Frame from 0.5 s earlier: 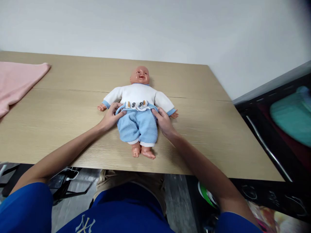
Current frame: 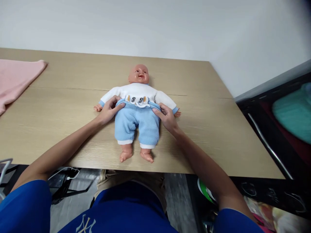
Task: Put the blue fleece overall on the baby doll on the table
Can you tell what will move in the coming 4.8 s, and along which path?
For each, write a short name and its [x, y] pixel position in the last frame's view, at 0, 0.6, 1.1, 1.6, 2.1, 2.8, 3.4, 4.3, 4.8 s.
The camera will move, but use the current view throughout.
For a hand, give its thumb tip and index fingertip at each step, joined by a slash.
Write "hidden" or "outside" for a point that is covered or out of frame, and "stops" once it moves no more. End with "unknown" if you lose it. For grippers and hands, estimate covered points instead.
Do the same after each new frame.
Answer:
baby doll in white clothes: [138, 99] [139, 99] [139, 101] [138, 99] [140, 101] [139, 102] [137, 104] stops
left hand: [126, 103]/[122, 104] [125, 106]/[122, 107] [125, 100]/[123, 103] [117, 102]/[117, 105] [121, 101]/[120, 104] [118, 96]/[118, 101] [114, 99]/[116, 102] [115, 110]/[116, 108] [109, 94]/[110, 99]
right hand: [152, 109]/[156, 112] [153, 103]/[154, 107] [156, 103]/[156, 104] [157, 104]/[149, 105] [160, 104]/[159, 104] [159, 101]/[161, 106] [122, 88]/[118, 87] [122, 95]/[120, 89] [123, 99]/[131, 95]

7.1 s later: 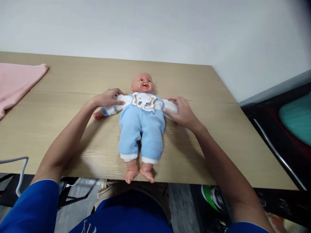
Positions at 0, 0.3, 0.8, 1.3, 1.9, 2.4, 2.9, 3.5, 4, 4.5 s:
left hand: [126, 103]/[124, 97] [154, 102]/[155, 96] [168, 103]/[166, 103] [163, 100]/[159, 99] [160, 97]/[156, 97] [151, 95]/[153, 91] [148, 97]/[151, 94] [150, 98]/[153, 93] [164, 103]/[161, 102] [145, 105]/[142, 106]
right hand: [163, 110]/[166, 102] [179, 121]/[184, 111] [163, 102]/[167, 92] [171, 100]/[167, 106] [166, 96]/[165, 102] unknown

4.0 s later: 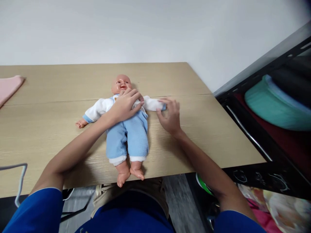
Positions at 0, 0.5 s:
left hand: [143, 102]/[141, 101] [126, 106]/[125, 107]
right hand: [156, 110]/[156, 104] [144, 109]/[148, 109]

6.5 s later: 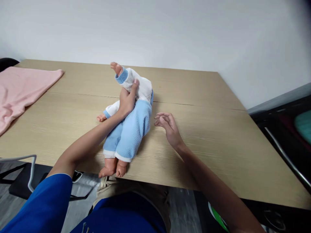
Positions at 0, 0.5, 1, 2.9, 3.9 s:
baby doll in white clothes: [136, 107] [143, 115] [143, 116] [119, 227] [116, 232]
blue fleece overall: [131, 127] [139, 130] [138, 130] [148, 221] [142, 210]
left hand: [140, 77]/[139, 82] [152, 113]/[149, 100] [134, 103]/[135, 106] [103, 188]/[112, 178] outside/[103, 223]
right hand: [160, 117]/[159, 115] [179, 107]/[166, 111] [158, 115]/[158, 113] outside outside

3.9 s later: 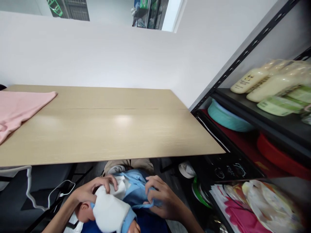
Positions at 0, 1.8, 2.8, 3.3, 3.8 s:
baby doll in white clothes: [118, 198] [119, 194] [121, 192] stops
blue fleece overall: [136, 188] [142, 191] [146, 188] [158, 185] [154, 189]
left hand: [101, 212]/[106, 196] [110, 181]/[105, 181] [111, 180]/[106, 179] stops
right hand: [145, 211]/[144, 202] [139, 172]/[137, 171] [158, 179]/[157, 182] [174, 175]/[175, 176] [163, 180]/[162, 188]

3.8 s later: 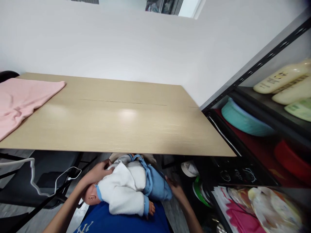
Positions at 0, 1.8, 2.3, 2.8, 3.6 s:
blue fleece overall: [155, 183] [174, 182] [213, 187] [223, 176] [150, 156]
left hand: [114, 169]/[111, 169] [114, 168]/[111, 169] [113, 168]/[110, 169] [114, 167]/[110, 168] [100, 165]/[105, 171]
right hand: [165, 175]/[164, 183] [189, 175]/[189, 179] [242, 182]/[238, 184] [226, 169]/[222, 177] [133, 174]/[130, 162]

